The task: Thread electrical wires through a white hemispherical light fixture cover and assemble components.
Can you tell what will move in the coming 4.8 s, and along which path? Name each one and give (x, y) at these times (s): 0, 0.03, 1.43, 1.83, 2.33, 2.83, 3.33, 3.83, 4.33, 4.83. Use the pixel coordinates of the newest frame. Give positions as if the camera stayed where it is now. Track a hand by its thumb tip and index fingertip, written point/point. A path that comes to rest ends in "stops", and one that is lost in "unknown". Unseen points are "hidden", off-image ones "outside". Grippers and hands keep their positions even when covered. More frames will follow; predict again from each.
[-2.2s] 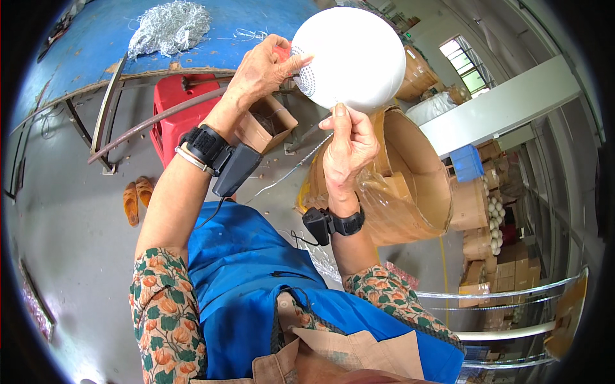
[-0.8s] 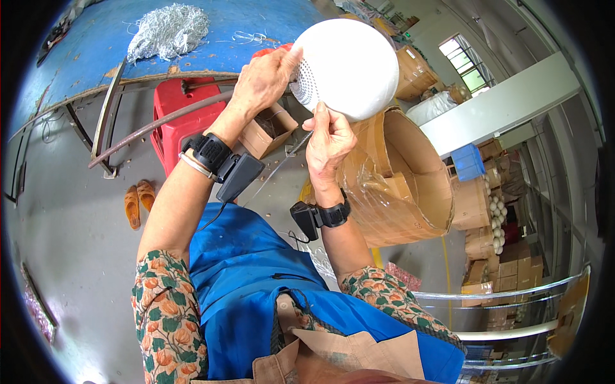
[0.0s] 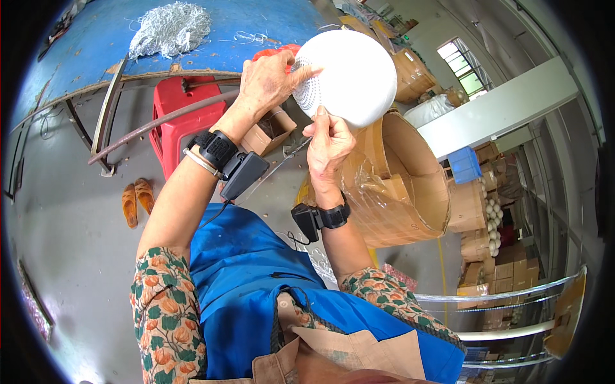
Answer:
white round cover: (344, 78) (344, 78) (347, 83) (348, 83) (350, 87) (349, 85) (354, 86) (354, 88) (354, 87) (357, 82)
thin silver beaded strand: (298, 150) (298, 150) (292, 149) (295, 159) (295, 159) (294, 163) (291, 153) (291, 151) (287, 151) (289, 162)
right hand: (321, 110)/(313, 119) (321, 110)/(313, 119) (316, 110)/(307, 124) (322, 120)/(313, 130) (322, 119)/(313, 131) (318, 126)/(310, 135) (316, 117)/(307, 126) (317, 115)/(308, 123) (314, 115)/(305, 124) (316, 121)/(308, 128)

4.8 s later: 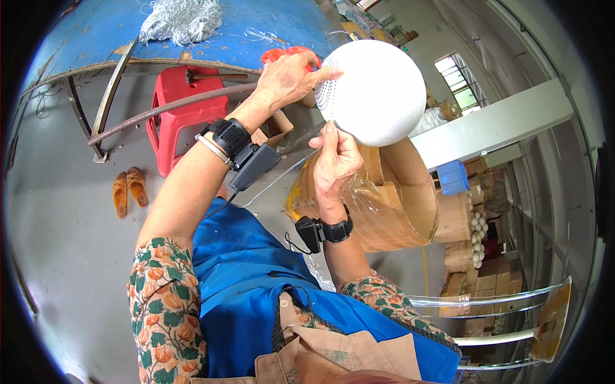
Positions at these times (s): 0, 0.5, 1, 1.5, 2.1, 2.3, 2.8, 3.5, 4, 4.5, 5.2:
white round cover: (371, 92) (373, 93) (376, 83) (376, 84) (375, 84) (375, 83) (376, 82) (373, 75) (371, 76) (370, 72) (365, 74)
thin silver beaded strand: (300, 162) (300, 154) (301, 160) (302, 153) (304, 159) (303, 154) (305, 148) (306, 156) (308, 146) stops
left hand: (337, 75)/(312, 67) (337, 76)/(321, 75) (332, 76)/(316, 66) (333, 72)/(314, 67) (332, 70)/(312, 63) (333, 68)/(313, 67) (334, 93)/(319, 69) (332, 76)/(309, 60) (331, 68)/(311, 62) (335, 90)/(311, 61) (329, 80)/(301, 72)
right hand: (331, 124)/(322, 131) (331, 119)/(321, 127) (325, 130)/(318, 135) (333, 123)/(324, 125) (338, 124)/(330, 129) (334, 121)/(327, 124) (335, 118)/(327, 119) (336, 120)/(329, 126) (337, 114)/(330, 118) stops

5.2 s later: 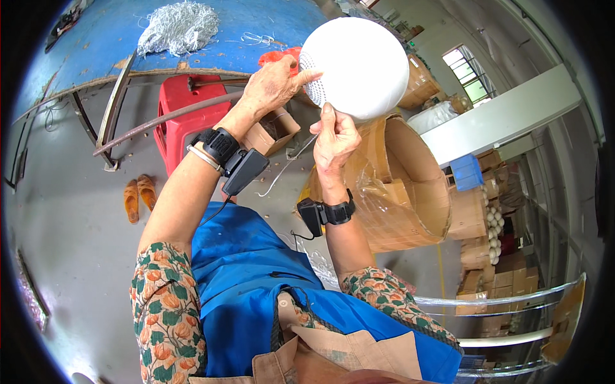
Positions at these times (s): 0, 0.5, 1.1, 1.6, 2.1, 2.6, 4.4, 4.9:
left hand: (317, 77)/(291, 71) (311, 65)/(282, 58) (322, 92)/(295, 67) (320, 83)/(290, 64) (321, 79)/(292, 54) (321, 79)/(290, 60) (320, 72)/(290, 55) (320, 73)/(292, 58)
right hand: (327, 107)/(321, 114) (325, 98)/(316, 107) (328, 105)/(321, 115) (329, 105)/(323, 113) (328, 103)/(321, 113) (331, 109)/(324, 121) (333, 116)/(327, 127) (329, 115)/(323, 127)

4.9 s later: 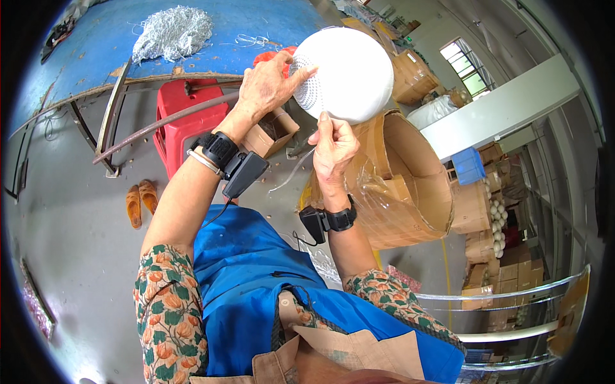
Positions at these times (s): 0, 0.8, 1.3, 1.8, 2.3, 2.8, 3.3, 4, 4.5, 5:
white round cover: (342, 75) (344, 79) (344, 86) (346, 85) (346, 90) stops
thin silver beaded strand: (307, 156) (307, 164) (298, 155) (309, 167) (299, 156) (303, 167) (295, 160) (302, 163) (312, 177) (303, 165)
left hand: (315, 74)/(286, 60) (315, 73)/(287, 62) (318, 80)/(292, 75) (317, 79)/(289, 64) (320, 82)/(296, 70) (321, 83)/(291, 64) (321, 94)/(296, 73) (320, 79)/(297, 60) (323, 87)/(297, 62) (322, 81)/(295, 59)
right hand: (325, 115)/(319, 127) (323, 121)/(317, 135) (319, 118)/(313, 130) (322, 125)/(318, 141) (320, 123)/(314, 136) (322, 126)/(316, 139) (317, 123)/(309, 135) (318, 128)/(313, 143) (334, 139)/(329, 153) (322, 133)/(316, 148)

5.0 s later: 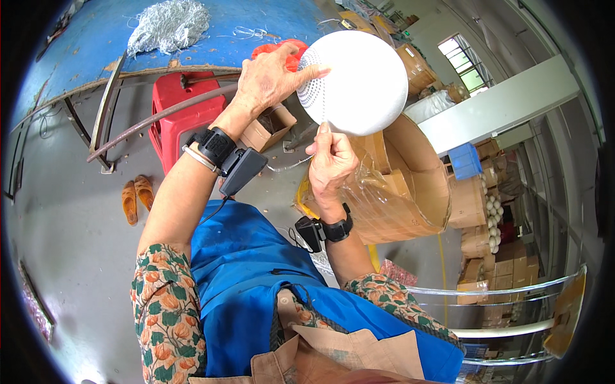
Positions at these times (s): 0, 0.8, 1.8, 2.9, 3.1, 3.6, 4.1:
white round cover: (353, 83) (352, 85) (343, 71) (334, 76) (330, 74) (338, 77) (338, 80)
thin silver beaded strand: (303, 160) (298, 146) (282, 124) (270, 120) (285, 121) (289, 148) (284, 153)
left hand: (324, 74)/(296, 51) (317, 96)/(289, 65) (300, 84)/(258, 27) (292, 77)/(260, 53) (292, 77)/(257, 53) (302, 79)/(273, 52) (306, 74)/(281, 52)
right hand: (323, 128)/(317, 142) (327, 141)/(321, 145) (409, 91)/(380, 87) (258, 123)/(263, 112) (283, 129)/(270, 136) (293, 133)/(276, 140) (292, 127)/(279, 132)

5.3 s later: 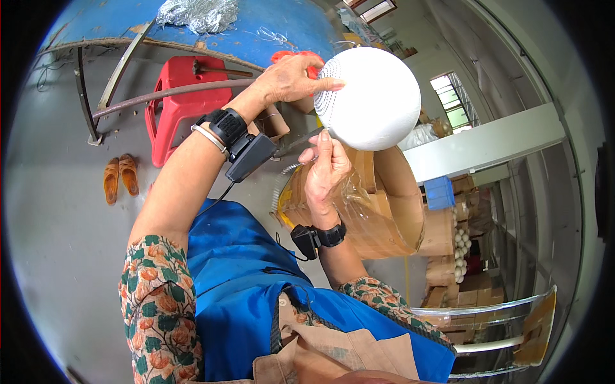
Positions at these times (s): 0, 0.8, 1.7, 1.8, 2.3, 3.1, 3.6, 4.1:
white round cover: (368, 98) (369, 99) (368, 90) (368, 91) (369, 84) (368, 83) stops
thin silver beaded strand: (296, 166) (301, 161) (307, 167) (306, 162) (310, 161) (305, 153) (314, 155) (308, 152)
left hand: (342, 88)/(318, 68) (335, 99)/(322, 67) (333, 77)/(317, 60) (332, 82)/(322, 62) (334, 81)/(314, 59) (339, 89)/(314, 69) (333, 80)/(306, 55) (334, 78)/(307, 62)
right hand: (325, 133)/(310, 142) (326, 124)/(311, 132) (331, 125)/(317, 129) (331, 124)/(317, 127) (334, 127)/(318, 136) (333, 117)/(318, 123) (335, 124)/(321, 133) (332, 119)/(317, 127)

